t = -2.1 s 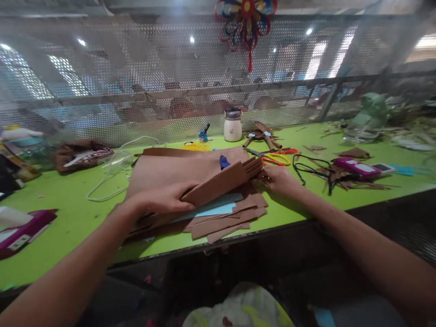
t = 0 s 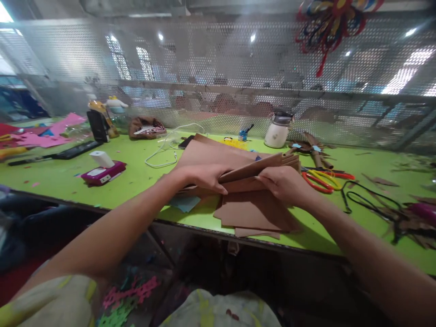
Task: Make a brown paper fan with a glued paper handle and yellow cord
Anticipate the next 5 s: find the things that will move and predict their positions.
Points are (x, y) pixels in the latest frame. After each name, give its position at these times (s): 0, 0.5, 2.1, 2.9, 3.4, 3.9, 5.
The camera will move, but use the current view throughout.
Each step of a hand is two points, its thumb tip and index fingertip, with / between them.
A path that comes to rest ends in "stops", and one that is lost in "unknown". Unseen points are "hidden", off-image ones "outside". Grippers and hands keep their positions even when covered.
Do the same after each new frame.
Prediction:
stack of brown paper sheets: (221, 165) (223, 163) (233, 170) (222, 169) (215, 169) stops
small brown paper piece: (253, 211) (253, 211) (254, 215) (316, 180) (323, 137) (232, 187) (231, 196)
right hand: (259, 178)/(262, 184) (266, 175)/(260, 177) (287, 236)/(266, 226) (334, 168)/(328, 165) (333, 136)/(324, 136) (241, 217)/(233, 212) (231, 207)/(222, 204)

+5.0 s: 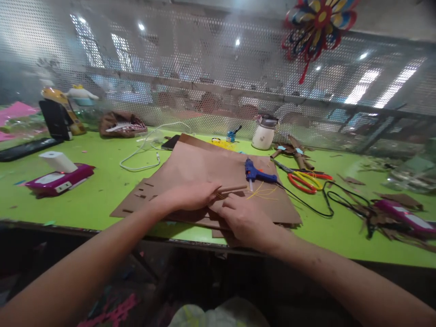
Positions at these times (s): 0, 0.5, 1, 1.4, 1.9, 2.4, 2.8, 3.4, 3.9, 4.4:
small brown paper piece: (225, 205) (233, 208) (233, 208) (233, 208) (233, 208) (238, 206) (231, 202) (226, 199) (225, 197) (226, 194)
folded brown paper fan with yellow cord: hidden (213, 192) (208, 193) (211, 197) (207, 197) (204, 200) (201, 200) (201, 202) (202, 203) (201, 208)
right hand: (223, 216)/(213, 213) (241, 188)/(231, 171) (235, 205)/(215, 188) (251, 202)/(242, 199) (259, 194)/(253, 195) (255, 220)/(252, 221) (239, 210)/(239, 220) (235, 197)/(234, 203) (231, 193)/(234, 198) (228, 197)/(230, 200)

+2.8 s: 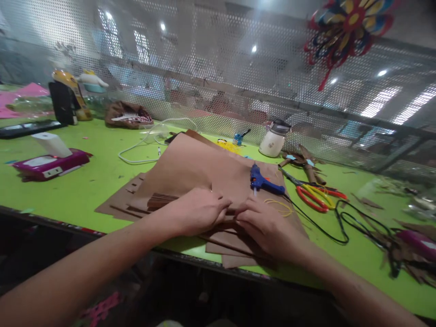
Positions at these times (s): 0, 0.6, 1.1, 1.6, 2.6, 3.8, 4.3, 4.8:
small brown paper piece: (232, 213) (226, 209) (225, 206) (227, 202) (235, 204) stops
folded brown paper fan with yellow cord: (198, 205) (197, 207) (198, 208) (197, 214) (199, 216) (200, 212) (204, 209) (203, 208)
left hand: (231, 213)/(226, 212) (215, 207)/(212, 210) (215, 202)/(224, 188) (226, 212)/(220, 215) (226, 218)/(219, 218) (224, 210)/(220, 214) (225, 209)/(217, 216) (228, 211)/(220, 214)
right hand: (240, 223)/(238, 234) (237, 206)/(235, 213) (233, 201)/(236, 208) (229, 204)/(230, 208) (239, 220)/(237, 217) (235, 218)/(231, 221) (237, 211)/(236, 217) (238, 211)/(237, 215)

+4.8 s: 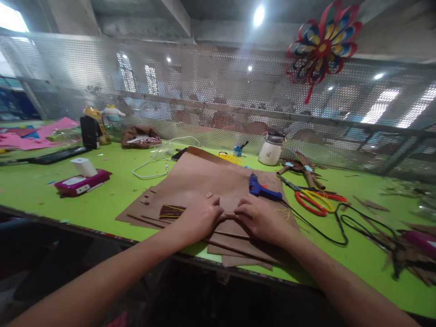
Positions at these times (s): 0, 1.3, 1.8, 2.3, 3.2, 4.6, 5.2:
small brown paper piece: (228, 209) (230, 204) (238, 203) (238, 200) (256, 184) (242, 190) (236, 188)
folded brown paper fan with yellow cord: (206, 214) (210, 201) (216, 193) (219, 191) (244, 157) (242, 169) (237, 170)
left hand: (227, 215)/(221, 219) (222, 208)/(227, 208) (230, 203)/(228, 205) (230, 199)/(228, 203) (255, 168)/(257, 165) (244, 176)/(248, 178) (241, 175)/(242, 176)
right hand: (236, 215)/(236, 220) (236, 212)/(231, 208) (244, 203)/(246, 218) (244, 206)/(238, 204) (261, 176)/(253, 188) (244, 193)/(232, 203) (267, 172)/(272, 182)

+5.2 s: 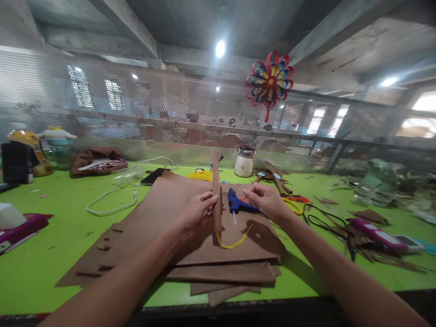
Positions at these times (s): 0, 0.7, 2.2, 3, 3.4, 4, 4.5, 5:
blue hot glue gun: (240, 203) (237, 203) (257, 187) (257, 189) (258, 186) (259, 188) stops
right hand: (245, 191)/(250, 200) (244, 211)/(232, 200) (263, 192)/(256, 202) (262, 195)/(261, 210) (264, 193)/(260, 205) (264, 197)/(262, 207) (260, 197)/(258, 206) (261, 199)/(258, 209)

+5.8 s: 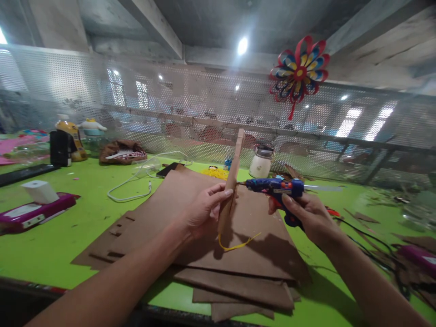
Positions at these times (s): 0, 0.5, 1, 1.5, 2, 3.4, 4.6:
blue hot glue gun: (279, 189) (282, 187) (280, 190) (277, 196) (274, 199) (276, 200) (276, 206)
right hand: (283, 199)/(275, 210) (284, 197)/(275, 208) (284, 202)/(275, 213) (281, 207)/(276, 219) (278, 211)/(278, 223) (280, 213)/(280, 225) (281, 219)/(279, 227)

